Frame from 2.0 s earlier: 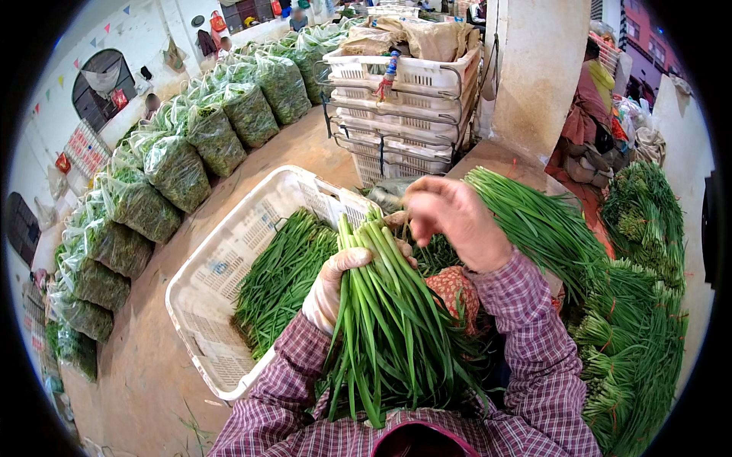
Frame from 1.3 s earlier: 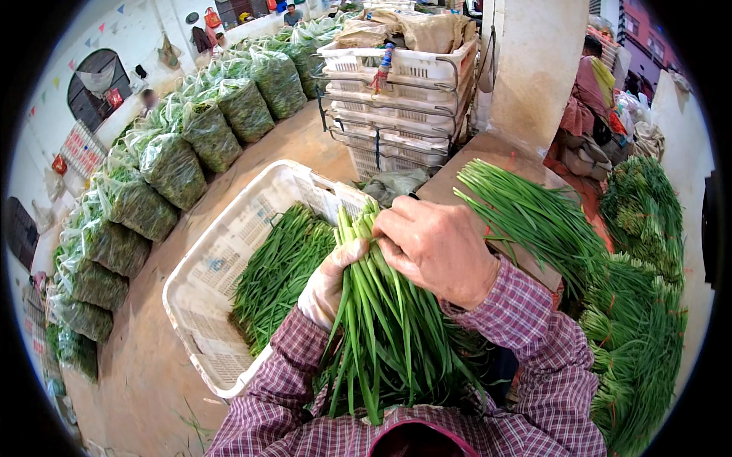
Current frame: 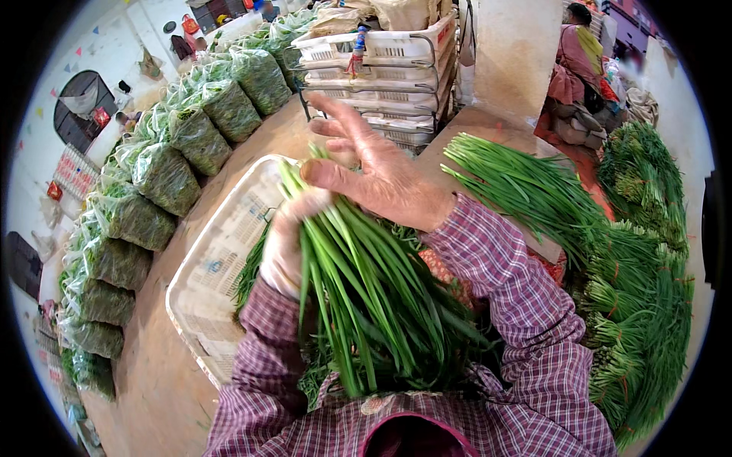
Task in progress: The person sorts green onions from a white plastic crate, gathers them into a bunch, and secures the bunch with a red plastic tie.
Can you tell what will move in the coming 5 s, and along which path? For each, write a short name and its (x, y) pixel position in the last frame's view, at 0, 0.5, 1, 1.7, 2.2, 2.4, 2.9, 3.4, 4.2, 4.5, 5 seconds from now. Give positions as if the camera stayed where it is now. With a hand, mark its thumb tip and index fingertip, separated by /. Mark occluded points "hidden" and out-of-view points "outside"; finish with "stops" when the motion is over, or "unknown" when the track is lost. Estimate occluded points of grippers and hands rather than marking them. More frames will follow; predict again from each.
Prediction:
bunch of green onions: (360, 280) (245, 150) (367, 275) (359, 267) (471, 92) (576, 82) (519, 167) (514, 169) (533, 182) stops
loose green onion leaf: hidden hidden hidden hidden hidden hidden hidden (494, 208) (494, 208) (482, 226) (438, 311)
left hand: (322, 193)/(349, 175) (234, 63)/(223, 40) (474, 318)/(473, 309) (457, 300)/(467, 267) (539, 21)/outside (562, 20)/outside (471, 125)/(466, 121) (482, 182)/(496, 118) (478, 164)/(494, 141) (475, 175)/(494, 141) (475, 176)/(494, 141)
right hand: (309, 189)/(315, 106) (389, 230)/(391, 203) (453, 218)/(450, 192) (477, 231)/(467, 183) (422, 160)/(522, 66) (570, 128)/(621, 72) (507, 185)/(513, 141) (501, 184)/(504, 145) (501, 193)/(503, 168) (483, 231)/(489, 224) (512, 184)/(514, 182)

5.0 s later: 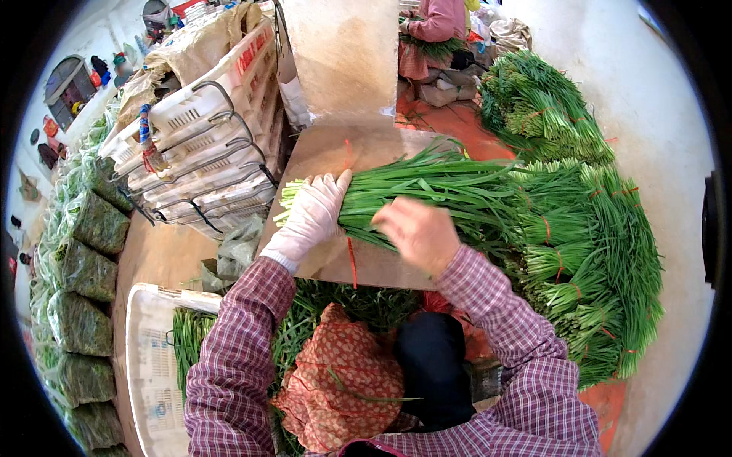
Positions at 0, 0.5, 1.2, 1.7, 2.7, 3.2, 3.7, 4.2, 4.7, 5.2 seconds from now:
bunch of green onions: (412, 199) (407, 201) (412, 200) (410, 200) (408, 201) (411, 199) (417, 204) (420, 207) (467, 248) (451, 259)
red plastic tie: (351, 251) (349, 253) (345, 229) (348, 252) (338, 209) (347, 203) (345, 210) (347, 216) (417, 291) (406, 290)
left hand: (340, 219)/(345, 168) (339, 219)/(345, 169) (338, 209)/(348, 166) (340, 215)/(346, 168) (338, 234)/(338, 181) (322, 176)/(320, 159) (343, 178)/(325, 170) (348, 174)/(344, 172) (392, 247)/(387, 248) (391, 259)/(391, 253)
right hand: (384, 228)/(385, 225) (370, 266)/(355, 265) (347, 254)/(344, 246) (367, 256)/(354, 253) (337, 193)/(343, 188) (350, 191)/(354, 186) (349, 198)/(355, 194) (347, 207)/(352, 204) (402, 275)/(412, 273) (399, 273)/(408, 269)

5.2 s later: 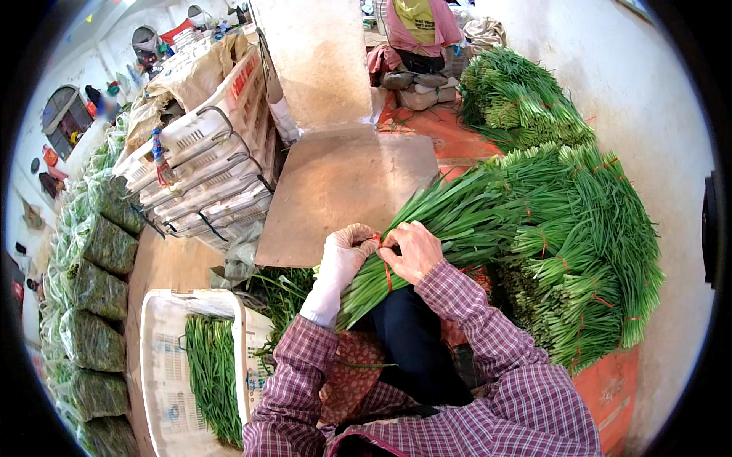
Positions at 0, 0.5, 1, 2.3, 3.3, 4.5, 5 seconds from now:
left hand: (376, 243)/(375, 238) (375, 241)/(377, 237) (372, 240)/(377, 238) (378, 240)/(375, 237) (379, 241)/(375, 240) (387, 263)/(379, 243) (394, 275)/(382, 250)

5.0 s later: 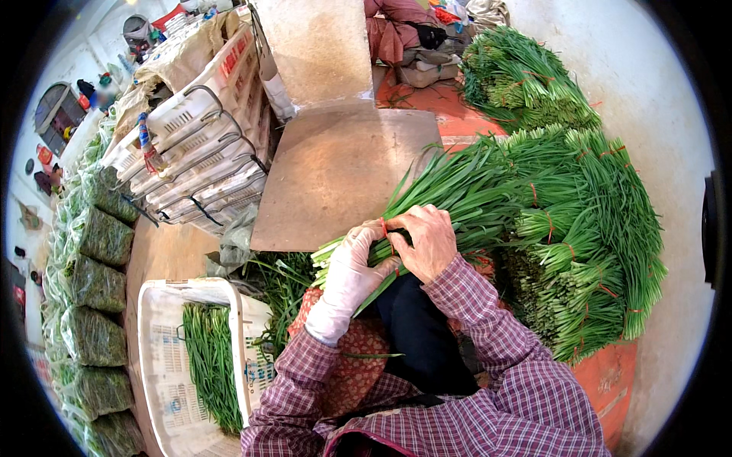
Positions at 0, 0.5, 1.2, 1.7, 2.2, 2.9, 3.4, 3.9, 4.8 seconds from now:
bunch of green onions: (432, 219) (430, 220) (425, 199) (412, 196) (413, 191) (427, 198) (432, 200) (425, 201) (292, 31)
red plastic tie: (387, 238) (381, 237) (339, 202) (360, 230) (369, 170) (369, 191) (365, 178) (375, 201) (372, 154)
left hand: (395, 260)/(383, 234) (393, 261)/(382, 238) (347, 250)/(346, 214) (374, 186)/(351, 140) (379, 176)/(366, 164) (363, 192)/(359, 185) (355, 204)/(335, 175) (314, 259)/(341, 254) (261, 62)/(290, 44)
right hand: (392, 236)/(393, 226) (384, 236)/(391, 233) (339, 198)/(346, 195) (358, 162)/(357, 160) (372, 159)/(373, 161) (366, 179)/(371, 176) (359, 178)/(364, 175) (375, 165)/(370, 170) (416, 99)/(407, 102)

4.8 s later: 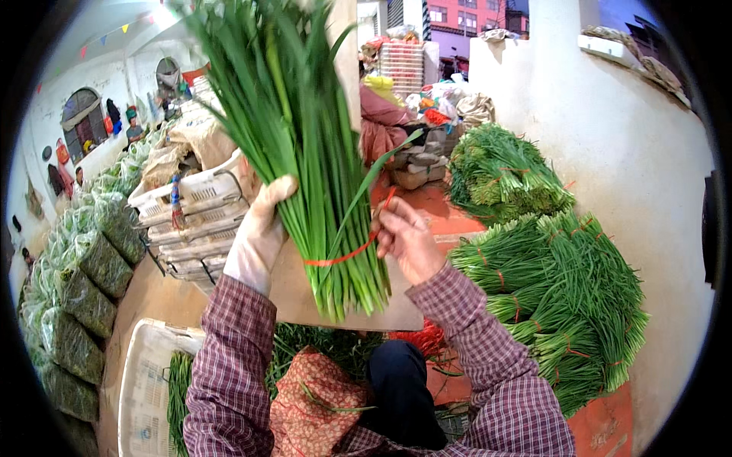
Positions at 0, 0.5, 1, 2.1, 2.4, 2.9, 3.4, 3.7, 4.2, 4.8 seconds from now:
bunch of green onions: (309, 160) (338, 210) (346, 203) (398, 265) (390, 281) (385, 279) (387, 282) (380, 283) (394, 282) (399, 279)
red plastic tie: (355, 251) (354, 312) (384, 282) (358, 285) (352, 289) (351, 285) (354, 285) (350, 286) (356, 287) (347, 287)
loose green onion leaf: hidden hidden hidden hidden hidden hidden (303, 280) (240, 315) hidden hidden
left hand: (289, 183)/(307, 166) (347, 305)/(335, 265) (364, 285)/(353, 254) (348, 322)/(336, 265) (340, 306)/(340, 272) (332, 296)/(334, 280) (286, 282)/(287, 278) (225, 292)/(221, 286) (358, 317)/(337, 260) (357, 318)/(347, 276)
right hand: (387, 214)/(381, 216) (383, 269)/(378, 266) (388, 260)/(384, 260) (351, 262)/(353, 263) (342, 257)/(343, 259) (334, 251)/(337, 253) (340, 254)/(342, 256) (339, 255)/(340, 257) (352, 256)/(352, 259) (344, 257)/(343, 261)

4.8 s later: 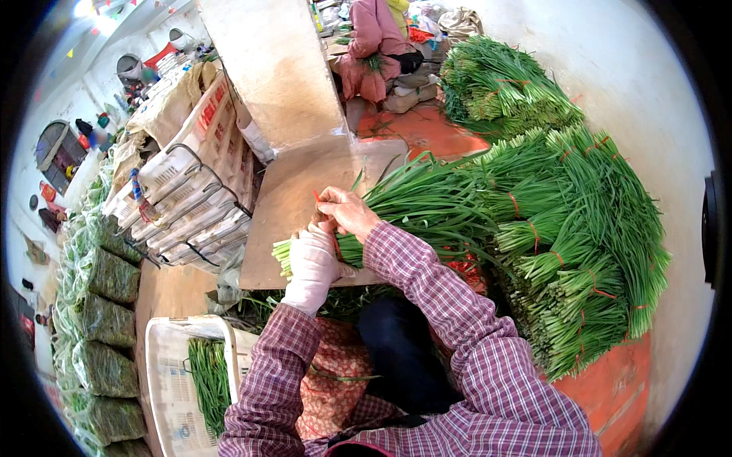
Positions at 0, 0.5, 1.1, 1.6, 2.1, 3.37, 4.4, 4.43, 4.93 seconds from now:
bunch of green onions: (389, 217) (385, 219) (388, 221) (398, 223) (479, 278) (608, 196) stops
red plastic tie: (334, 234) (337, 236) (331, 252) (347, 262) hidden (604, 146) stops
left hand: (348, 271)/(326, 225) (349, 262)/(324, 232) (338, 269)/(311, 215) (345, 266)/(341, 196) (427, 265)/(478, 232) (314, 268)/(322, 235) (267, 376)/(261, 360) (266, 377)/(261, 361) (270, 379)/(265, 364)
right hand: (317, 204)/(317, 209) (327, 216)/(327, 219) (348, 282)/(348, 282) (393, 312)/(396, 300) (443, 305)/(473, 207) (595, 178)/(592, 157) (440, 262)/(444, 267) (439, 262)/(443, 267) (448, 256)/(451, 261)

